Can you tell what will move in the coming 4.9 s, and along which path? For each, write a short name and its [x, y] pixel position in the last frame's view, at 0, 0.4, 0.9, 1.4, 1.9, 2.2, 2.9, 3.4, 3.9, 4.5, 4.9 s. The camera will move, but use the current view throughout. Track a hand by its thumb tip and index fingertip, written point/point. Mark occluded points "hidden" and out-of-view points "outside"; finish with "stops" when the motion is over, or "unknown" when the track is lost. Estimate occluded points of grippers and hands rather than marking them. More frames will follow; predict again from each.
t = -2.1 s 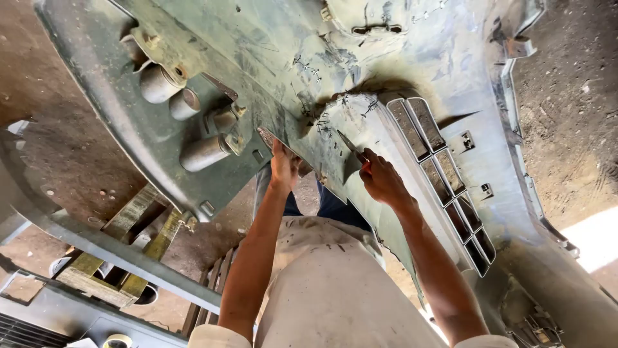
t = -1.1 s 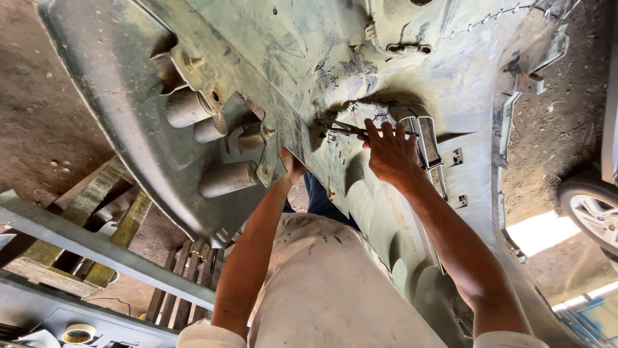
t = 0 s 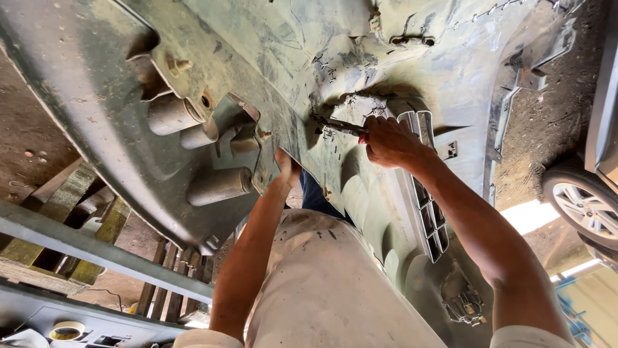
red-handled needle-nose pliers: [354, 130] [355, 129] [364, 124] [364, 123] [365, 128] [364, 109] [369, 129] [382, 137] [394, 106] [382, 126] [393, 96]
left hand: [284, 141]/[295, 136] [285, 141]/[295, 138] [282, 146]/[290, 142] [282, 139]/[295, 127] [326, 158]/[306, 135] [316, 162]/[309, 151] [309, 155]/[305, 144] [288, 160]/[285, 141] [286, 156]/[283, 141] [296, 166]/[300, 153] [306, 174]/[306, 168]
right hand: [365, 139]/[371, 134] [365, 138]/[372, 135] [377, 135]/[375, 119] [376, 132]/[374, 112] [365, 146]/[361, 127] [368, 131]/[369, 127] [383, 157]/[379, 138] [407, 152]/[386, 106] [409, 146]/[385, 114] [405, 154]/[379, 111] [406, 136]/[389, 88]

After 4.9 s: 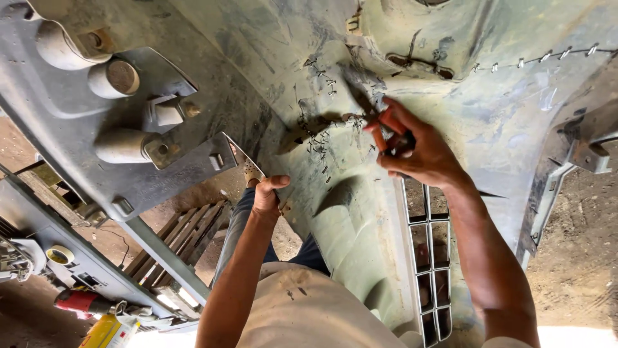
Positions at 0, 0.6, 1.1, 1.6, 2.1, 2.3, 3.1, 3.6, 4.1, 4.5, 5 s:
red-handled needle-nose pliers: [375, 118] [349, 148] [349, 145] [346, 143] [343, 140] [344, 142] [354, 155] [364, 152] [352, 134] stops
grey-green plastic car bumper: [317, 122] [317, 123] [315, 119] [329, 122] [338, 127] [339, 132] [323, 125] [324, 129] [320, 123] stops
left hand: [282, 182]/[286, 177] [284, 180]/[284, 170] [256, 163]/[274, 146] [283, 156]/[291, 149] [302, 164]/[304, 157] [306, 168]/[307, 161] [278, 206]/[269, 206] [283, 184]/[270, 169] [268, 164]/[282, 155] [267, 164]/[282, 156] [269, 161]/[286, 158]
right hand: [379, 169]/[373, 109] [377, 180]/[344, 130] [374, 177]/[349, 134] [365, 179]/[347, 159] [364, 167]/[350, 152] [368, 168]/[351, 148] [361, 174]/[359, 157] [405, 167]/[387, 135] [394, 142]/[365, 121] [387, 131]/[363, 119] [384, 130]/[370, 120]

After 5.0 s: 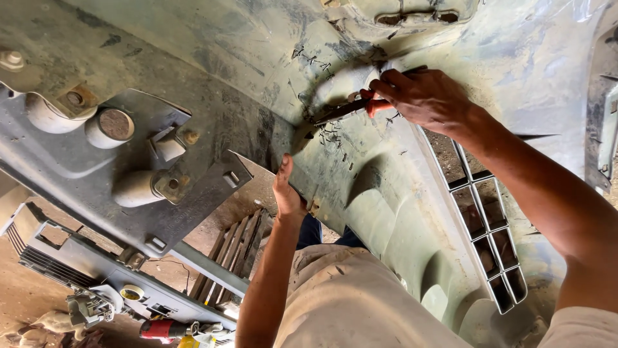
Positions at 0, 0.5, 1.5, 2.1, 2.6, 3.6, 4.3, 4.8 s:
red-handled needle-nose pliers: [363, 103] [360, 101] [369, 122] [339, 124] [348, 126] [354, 132] [349, 124] [344, 120]
left hand: [283, 159]/[300, 152] [279, 163]/[290, 154] [280, 169]/[304, 151] [308, 187]/[309, 156] [305, 188]/[310, 157] [306, 176]/[304, 154] stops
right hand: [393, 93]/[375, 88] [392, 86]/[359, 83] [384, 141]/[376, 129] [352, 155]/[352, 138] [364, 153]/[361, 138] [364, 153]/[361, 142] [357, 146]/[357, 133] [355, 143]/[351, 132]

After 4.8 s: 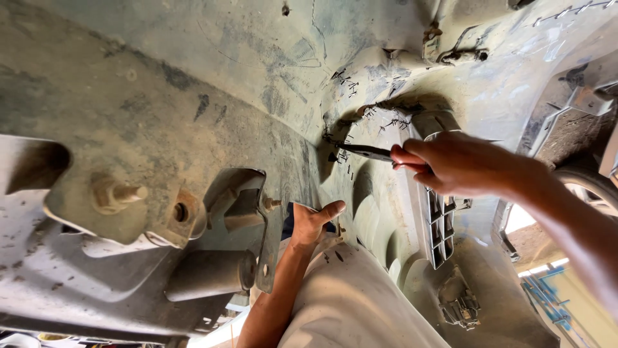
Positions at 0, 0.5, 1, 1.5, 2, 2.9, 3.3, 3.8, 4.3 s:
red-handled needle-nose pliers: [389, 155] [389, 165] [388, 165] [388, 163] [393, 159] [375, 168] [375, 170] [369, 172] [374, 170]
left hand: [342, 208]/[323, 176] [339, 212]/[318, 175] [335, 213]/[316, 177] [339, 214]/[325, 187] [339, 218]/[323, 182] [341, 209]/[329, 179] [339, 209]/[324, 172] [343, 211]/[323, 167] [347, 206]/[322, 202]
right hand: [408, 182]/[394, 166] [393, 188]/[391, 173] [395, 189]/[399, 176] [400, 187]/[403, 175] [406, 183]/[398, 169] [383, 183]/[385, 173] [377, 184]/[382, 175] [370, 197]/[377, 180] [380, 189]/[382, 175]

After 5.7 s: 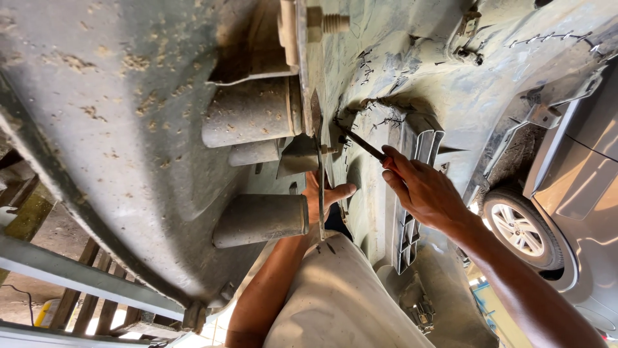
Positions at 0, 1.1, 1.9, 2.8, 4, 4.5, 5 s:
red-handled needle-nose pliers: [382, 158] [380, 159] [382, 156] [397, 193] [390, 147] [401, 155] [417, 135]
left hand: [354, 187]/[332, 155] [352, 187]/[328, 157] [348, 189]/[332, 169] [344, 198]/[336, 196] [339, 189]/[328, 157] [334, 187]/[324, 153] [336, 188]/[328, 157]
right hand: [387, 176]/[389, 154] [376, 181]/[375, 155] [389, 181]/[388, 167] [391, 208]/[393, 196] [404, 187]/[403, 149] [418, 186]/[415, 143] [432, 182]/[431, 137]

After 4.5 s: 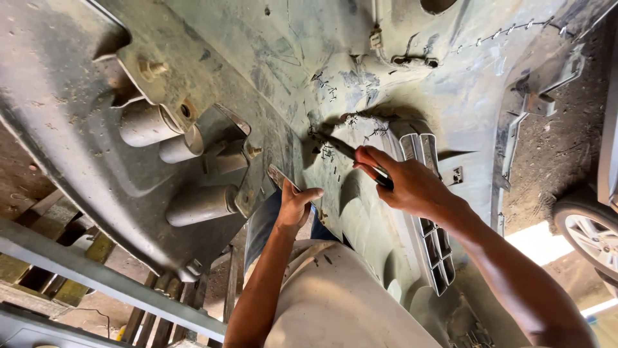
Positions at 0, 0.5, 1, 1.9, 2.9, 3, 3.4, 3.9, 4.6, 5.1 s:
red-handled needle-nose pliers: [357, 156] [364, 137] [366, 153] [375, 127] [408, 108] [386, 133] [369, 157] [369, 166] [360, 155] [350, 165]
left hand: [320, 194]/[310, 165] [320, 194]/[313, 167] [321, 195]/[314, 165] [323, 193]/[311, 167] [318, 184]/[316, 171] [318, 183]/[316, 171] [312, 183]/[316, 176] [301, 167]/[296, 150] [313, 161]/[306, 137] [313, 170]/[312, 145]
right hand: [378, 182]/[367, 143] [388, 176]/[376, 136] [393, 190]/[376, 148] [398, 170]/[375, 133] [418, 154]/[410, 121] [404, 168]/[389, 138] [403, 186]/[385, 161] [389, 190]/[384, 169] [373, 174]/[374, 143] [363, 194]/[360, 153]

